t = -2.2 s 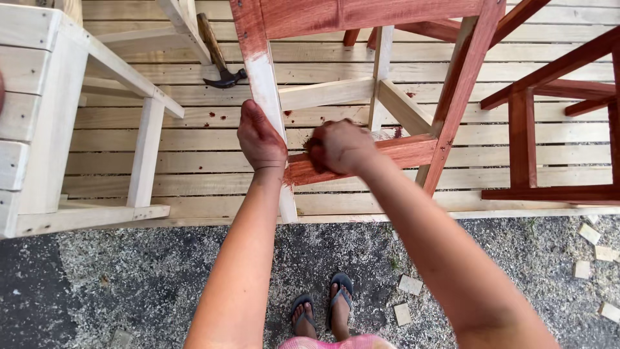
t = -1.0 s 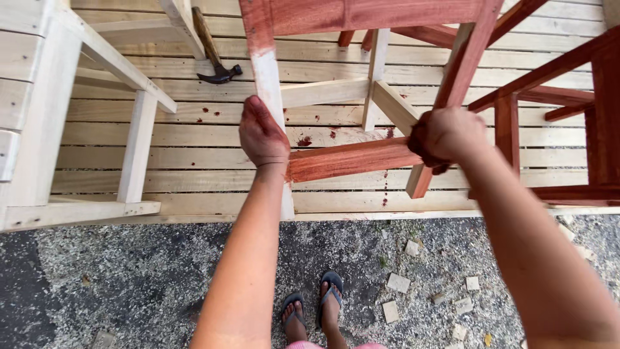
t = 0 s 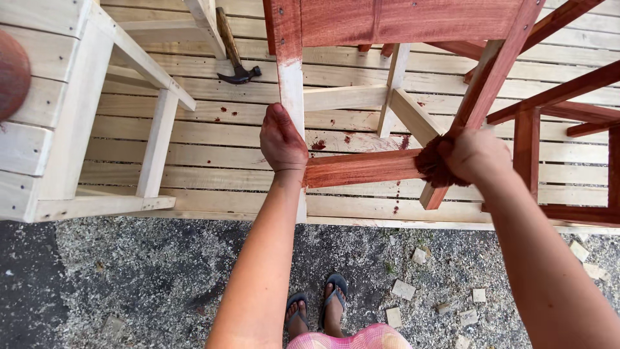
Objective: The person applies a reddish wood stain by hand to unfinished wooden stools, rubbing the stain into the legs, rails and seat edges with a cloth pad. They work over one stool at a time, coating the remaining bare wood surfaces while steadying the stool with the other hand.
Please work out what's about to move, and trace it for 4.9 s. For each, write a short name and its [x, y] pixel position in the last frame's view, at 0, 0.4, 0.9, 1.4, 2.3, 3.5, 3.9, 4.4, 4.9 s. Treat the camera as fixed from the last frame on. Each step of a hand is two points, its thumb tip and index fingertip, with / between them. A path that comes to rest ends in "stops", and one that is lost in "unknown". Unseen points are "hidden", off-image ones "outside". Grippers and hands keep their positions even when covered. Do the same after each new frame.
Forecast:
partly red-stained wooden stool: [387, 87] [385, 88] [386, 89] [386, 96] stops
dark red staining cloth: [441, 161] [353, 149] [306, 94] [314, 124] [315, 121] [305, 100] [320, 103] [350, 88] [429, 81]
left hand: [278, 105]/[288, 118] [272, 109]/[284, 106] [274, 107]/[282, 106] [277, 115]/[290, 110] [274, 117]/[287, 113] [273, 111]/[281, 117] [267, 115]/[284, 114] [272, 117]/[281, 124] [274, 117]/[284, 124]
right hand: [441, 143]/[451, 144] [342, 143]/[346, 146] [318, 66]/[306, 57] [312, 103]/[313, 94] [317, 98]/[309, 101] [303, 60]/[297, 61] [342, 77]/[317, 80] [383, 73]/[359, 64] [438, 70]/[432, 68]

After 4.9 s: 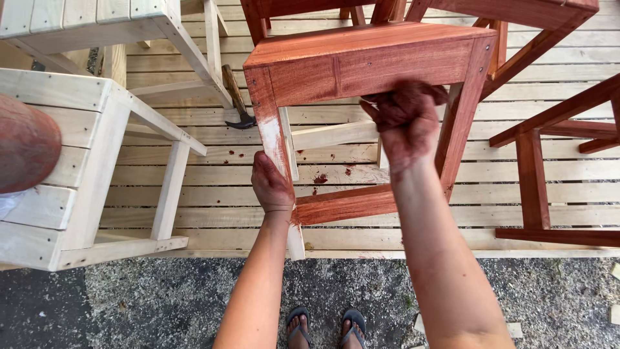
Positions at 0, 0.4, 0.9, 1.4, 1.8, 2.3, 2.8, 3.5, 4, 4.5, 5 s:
dark red staining cloth: [403, 105] [306, 126] [437, 104] [435, 109] [464, 117] [426, 105] [428, 111] [435, 114] [433, 150] [431, 113] [436, 112]
right hand: [409, 94]/[403, 93] [309, 113]/[304, 107] [458, 84]/[458, 89] [450, 89]/[448, 84] [478, 122]/[478, 105] [447, 83]/[432, 66] [451, 107]/[444, 85] [456, 102]/[440, 75] [458, 144]/[452, 132] [445, 129]/[439, 108] [462, 125]/[452, 104]

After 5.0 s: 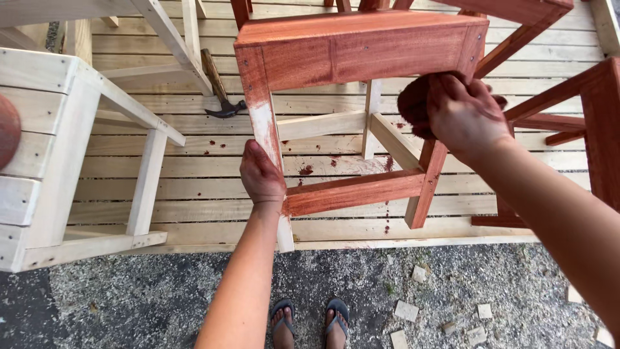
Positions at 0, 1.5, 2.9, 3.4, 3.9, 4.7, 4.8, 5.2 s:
dark red staining cloth: [422, 102] [406, 153] [373, 176] [320, 191] [318, 193] [320, 189] [321, 189] [371, 180]
right hand: [447, 115]/[438, 94] [420, 163]/[405, 152] [387, 172]/[380, 165] [300, 173]/[291, 176] [296, 178]/[296, 192] [298, 185]/[303, 193] [294, 185]/[304, 193] [344, 179]/[349, 195]

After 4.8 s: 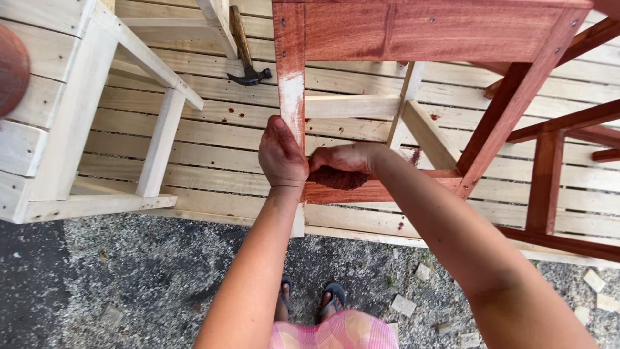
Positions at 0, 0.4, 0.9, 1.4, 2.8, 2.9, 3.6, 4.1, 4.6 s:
partly red-stained wooden stool: [397, 95] [394, 96] [395, 98] [395, 101] [378, 114] [379, 116] [377, 119] [377, 115] [377, 111]
dark red staining cloth: [338, 176] [392, 174] [398, 176] [386, 178] [401, 197] [393, 198] [401, 208] [315, 218] [305, 210]
left hand: [280, 120]/[288, 126] [279, 121]/[289, 127] [280, 123]/[289, 128] [278, 122]/[289, 133] [272, 122]/[287, 120] [274, 126]/[287, 117] [271, 128]/[289, 122] [276, 123]/[291, 117] [280, 152]/[284, 155]
right hand: [310, 168]/[320, 178] [364, 169]/[366, 186] [372, 171]/[370, 172] [357, 189]/[353, 178] [440, 199]/[434, 187] [427, 200]/[424, 193] [423, 209]/[420, 212] [304, 220]/[302, 196] [291, 222]/[293, 204]

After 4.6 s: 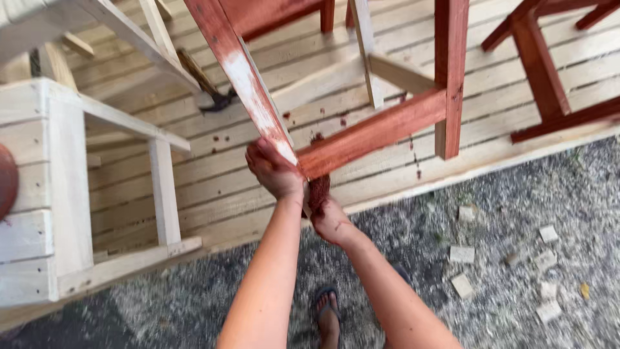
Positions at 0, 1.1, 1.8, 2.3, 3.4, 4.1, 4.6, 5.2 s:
partly red-stained wooden stool: [339, 60] [336, 70] [327, 71] [323, 69] [326, 67] [323, 73] [324, 73] [327, 68]
dark red staining cloth: [318, 192] [322, 214] [403, 158] [418, 182] [421, 152] [357, 176] [399, 157] [323, 185]
left hand: [264, 142]/[272, 146] [256, 145]/[268, 147] [252, 149]/[264, 153] [249, 148]/[262, 154] [253, 148]/[266, 154] [252, 153]/[263, 158] [254, 153]/[264, 159] [258, 149]/[269, 152]
right hand: [309, 209]/[304, 191] [312, 226]/[313, 193] [431, 149]/[422, 120] [449, 176]/[444, 158] [460, 154]/[457, 141] [334, 179]/[330, 181] [408, 146]/[404, 124] [314, 194]/[313, 190]

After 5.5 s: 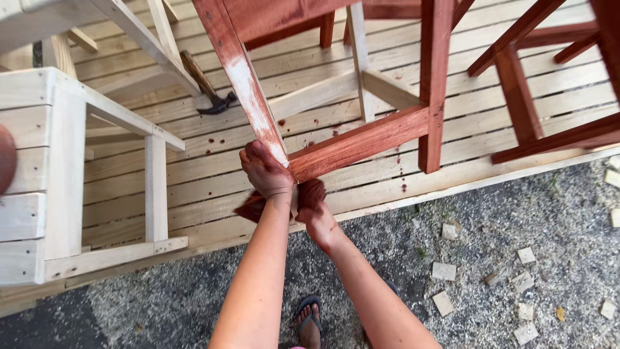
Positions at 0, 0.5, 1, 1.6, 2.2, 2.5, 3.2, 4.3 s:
partly red-stained wooden stool: [325, 73] [335, 62] [329, 51] [329, 54] [330, 58] [334, 53] [336, 54] [334, 59]
dark red staining cloth: [302, 198] [367, 189] [282, 168] [209, 64] [237, 130] [268, 187] [222, 114] [273, 212]
left hand: [258, 142]/[265, 145] [302, 150]/[297, 143] [246, 138]/[282, 122] [228, 21]/[215, 34] [265, 99]/[251, 102] [297, 167]/[285, 169] [236, 93]/[208, 72] [297, 184]/[287, 187]
right hand: [301, 213]/[295, 203] [373, 203]/[354, 195] [283, 136]/[263, 128] [328, 123]/[324, 110] [348, 144]/[331, 123] [351, 141]/[335, 116] [348, 141]/[332, 114] [345, 144]/[332, 118]

